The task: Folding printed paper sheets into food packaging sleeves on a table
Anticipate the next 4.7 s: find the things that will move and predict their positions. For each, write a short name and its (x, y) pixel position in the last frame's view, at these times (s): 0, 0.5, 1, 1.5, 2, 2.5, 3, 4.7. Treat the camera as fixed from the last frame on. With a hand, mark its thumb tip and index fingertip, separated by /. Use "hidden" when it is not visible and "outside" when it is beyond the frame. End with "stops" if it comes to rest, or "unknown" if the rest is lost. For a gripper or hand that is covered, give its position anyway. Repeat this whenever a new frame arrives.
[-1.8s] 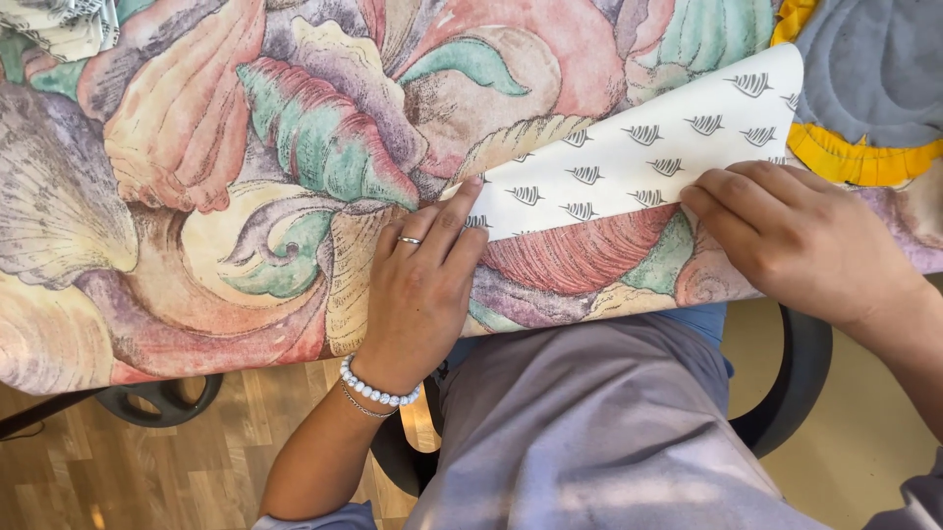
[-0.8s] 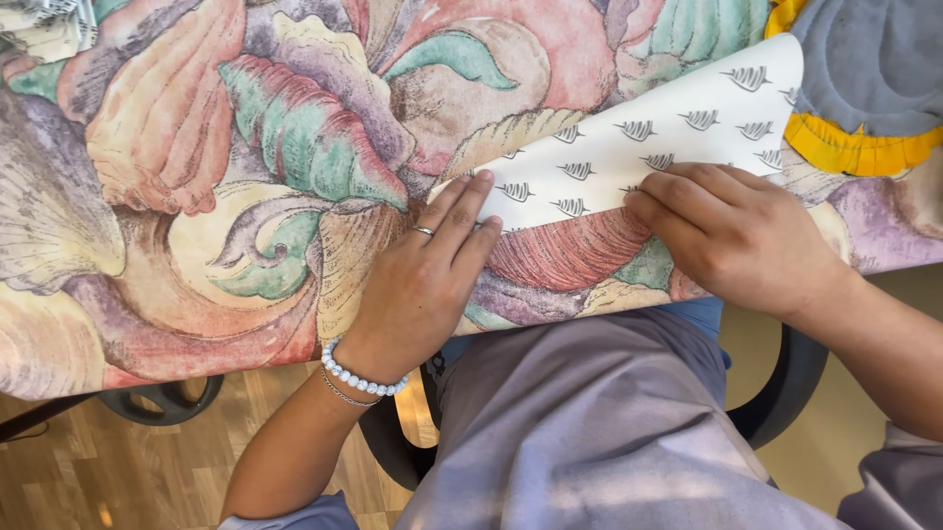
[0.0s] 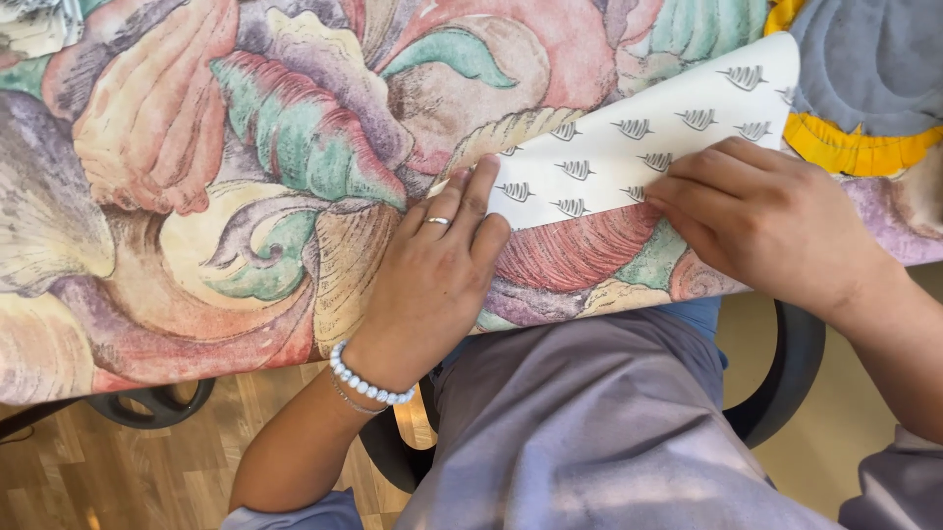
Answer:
white leaf-printed paper sheet: (641, 147) (606, 146) (617, 166) (663, 150) (673, 137) (649, 147) (657, 150) hidden
left hand: (490, 241)/(488, 233) (490, 249)/(494, 224) (480, 253)/(553, 208) (525, 230)/(552, 212) (520, 223)/(539, 216) (517, 228)/(546, 193) (540, 203)/(557, 182) outside
right hand: (656, 199)/(649, 184) (579, 140)/(565, 134) (716, 100)/(713, 68) (739, 178)/(713, 169) (736, 174)/(728, 173) (613, 139)/(572, 102) (782, 15)/(749, 1) outside

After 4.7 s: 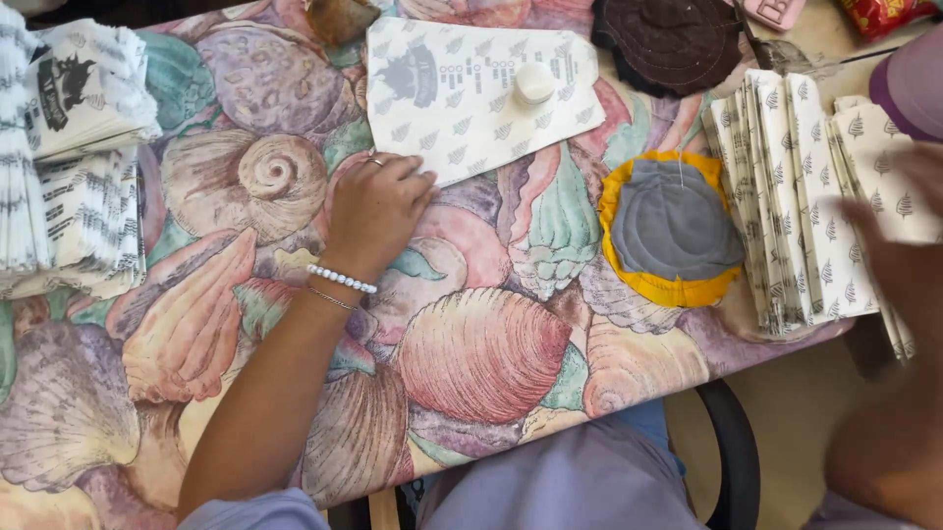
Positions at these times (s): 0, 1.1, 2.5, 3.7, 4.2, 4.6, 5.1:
white leaf-printed paper sheet: (474, 97) (473, 96) (477, 94) (378, 139) (407, 161) (404, 170) (396, 169)
left hand: (433, 188)/(433, 180) (418, 193)/(416, 178) (428, 168)/(418, 164) (267, 209)/(254, 180) (287, 226)/(278, 203) (301, 236)/(300, 215) (292, 234)/(277, 208)
right hand: (836, 198)/(879, 157) (475, 136)/(476, 116) (442, 165)/(447, 128) (485, 152)/(507, 24) (491, 163)/(499, 123) (483, 176)/(491, 133) (495, 171)/(500, 124)

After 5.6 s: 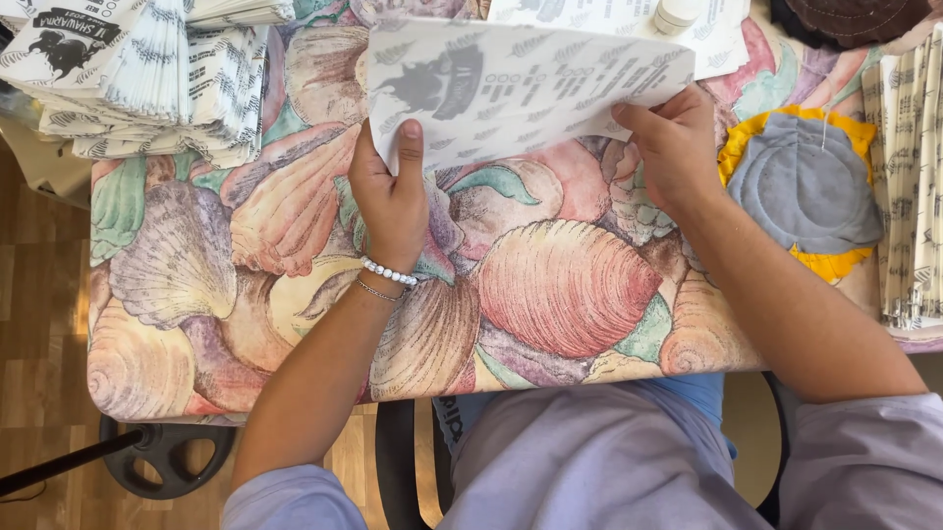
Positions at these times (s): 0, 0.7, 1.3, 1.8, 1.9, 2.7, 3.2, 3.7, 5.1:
white leaf-printed paper sheet: (523, 85) (515, 88) (521, 176) (555, 267) (558, 263) (550, 266) (541, 273) (544, 276) (567, 265)
left hand: (413, 126)/(406, 101) (432, 127)/(431, 115) (449, 221)/(454, 195) (470, 198)/(471, 184) (467, 201)/(469, 193) (442, 209)/(450, 205) (447, 217)/(442, 220) (451, 216)/(473, 209) (473, 240)/(501, 195)
right hand: (609, 114)/(610, 89) (589, 33)/(610, 0) (583, 65)/(580, 79) (547, 188)/(554, 185) (547, 188)/(556, 186) (558, 197)/(533, 196) (551, 204)/(511, 203) (554, 208)/(513, 204) (652, 200)/(573, 193)

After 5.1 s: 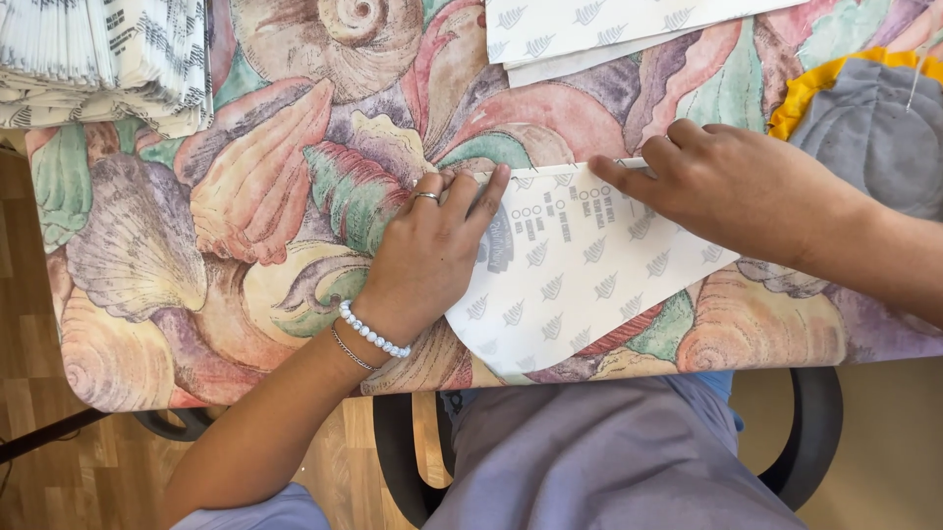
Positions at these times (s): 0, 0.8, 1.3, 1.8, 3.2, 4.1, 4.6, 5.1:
white leaf-printed paper sheet: (582, 250) (581, 250) (583, 250) (579, 250) (568, 249) (569, 252) (605, 226) (676, 157)
left hand: (472, 220)/(505, 167) (477, 217)/(528, 168) (478, 218)/(533, 168) (471, 219)/(537, 166) (537, 227)/(533, 165) (532, 230)/(516, 167) (567, 211)/(555, 138) (564, 198)/(554, 183)
right hand: (689, 170)/(592, 161) (692, 168)/(584, 157) (679, 175)/(610, 155) (689, 154)/(685, 169) (591, 196)/(569, 161) (593, 186)/(575, 162) (723, 171)/(705, 153) (849, 204)/outside

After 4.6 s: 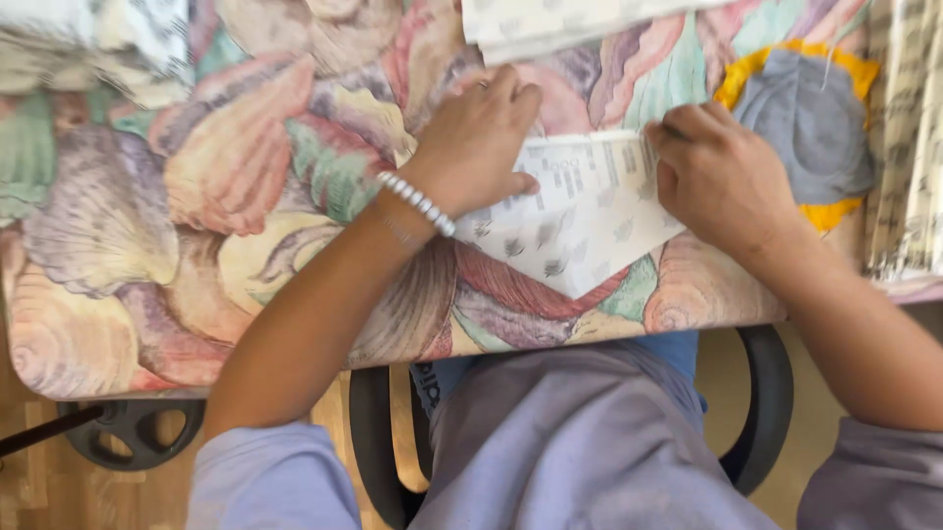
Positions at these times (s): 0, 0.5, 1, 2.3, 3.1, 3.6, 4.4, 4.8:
white leaf-printed paper sheet: (567, 203) (622, 113) (607, 52) (586, 188) (611, 213) (603, 214) stops
left hand: (533, 189)/(520, 121) (529, 153)/(519, 142) (484, 145)/(492, 122) (431, 202)/(443, 188) (467, 287)/(470, 279) (460, 292)/(475, 277) (476, 290)/(478, 278) (487, 301)/(496, 274)
right hand: (666, 149)/(651, 136) (763, 149)/outside (582, 105)/(604, 104) (559, 272)/(552, 256) (543, 316)/(532, 299) (525, 277)/(511, 269) (602, 265)/(586, 260) (608, 261)/(586, 255)

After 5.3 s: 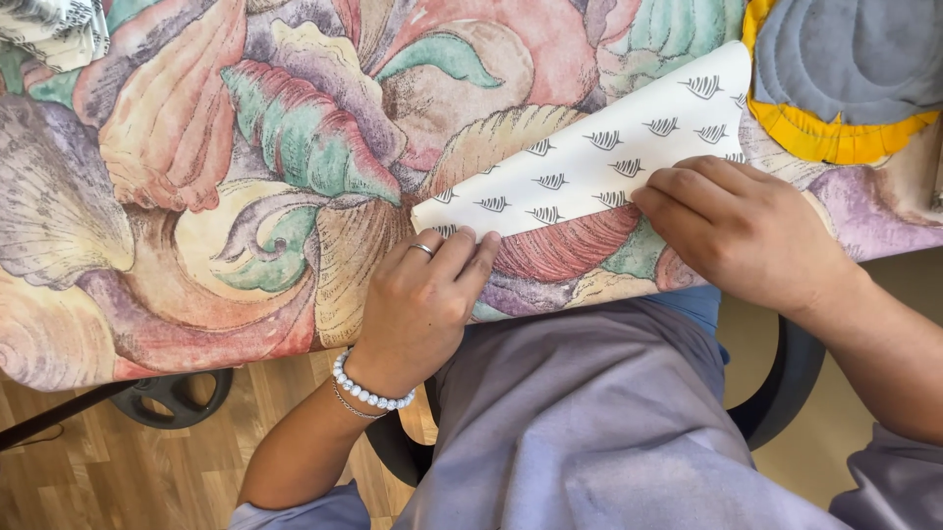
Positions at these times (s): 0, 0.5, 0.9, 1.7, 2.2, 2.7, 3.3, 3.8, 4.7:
left hand: (476, 263)/(495, 235) (479, 265)/(492, 235) (475, 248)/(488, 232) (479, 250)/(479, 246) (474, 252)/(480, 243) (478, 262)/(542, 217) (500, 233)/(501, 238) (472, 239)/(506, 208) (478, 241)/(500, 187)
right hand: (659, 201)/(643, 193) (580, 224)/(576, 217) (658, 198)/(639, 195) (589, 207)/(576, 179) (597, 141)/(592, 134) (673, 173)/(661, 173) (712, 183)/(677, 178) (709, 186)/(682, 182) (588, 202)/(573, 150)

